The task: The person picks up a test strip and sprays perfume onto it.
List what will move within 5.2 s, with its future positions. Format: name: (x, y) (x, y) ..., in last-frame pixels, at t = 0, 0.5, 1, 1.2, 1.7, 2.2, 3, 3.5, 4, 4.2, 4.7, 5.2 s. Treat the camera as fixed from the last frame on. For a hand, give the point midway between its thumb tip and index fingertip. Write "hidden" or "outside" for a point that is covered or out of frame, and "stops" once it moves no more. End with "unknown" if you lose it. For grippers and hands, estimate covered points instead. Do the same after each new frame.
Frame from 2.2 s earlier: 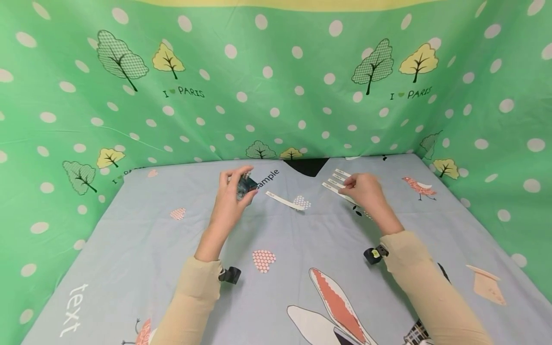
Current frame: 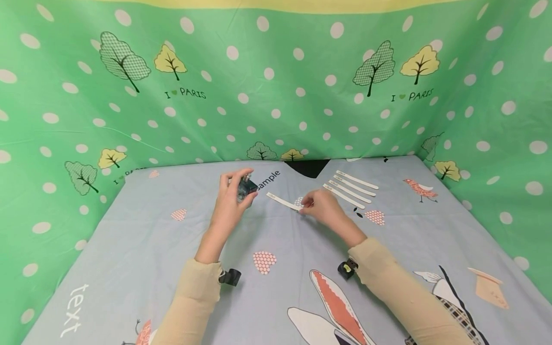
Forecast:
white paper test strip: (285, 203) (285, 203) (285, 198) (287, 192) (288, 179) (290, 171) (295, 166) (306, 164) (316, 168) (319, 170) (326, 183) (328, 198)
right hand: (298, 210) (298, 210) (300, 198) (301, 193) (303, 181) (307, 174) (313, 170) (324, 169) (333, 174) (336, 176) (341, 187) (346, 204)

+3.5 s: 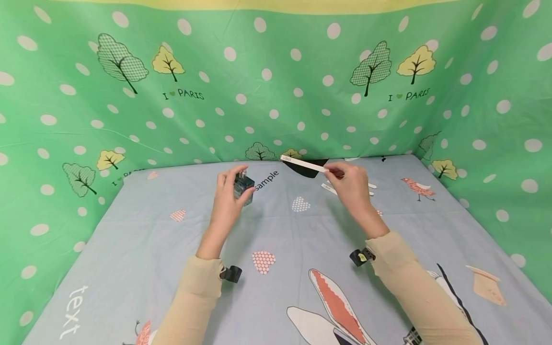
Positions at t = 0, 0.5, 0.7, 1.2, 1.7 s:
white paper test strip: (304, 164) (314, 168) (317, 170) (324, 182) (327, 198)
right hand: (322, 169) (332, 173) (334, 175) (339, 187) (345, 204)

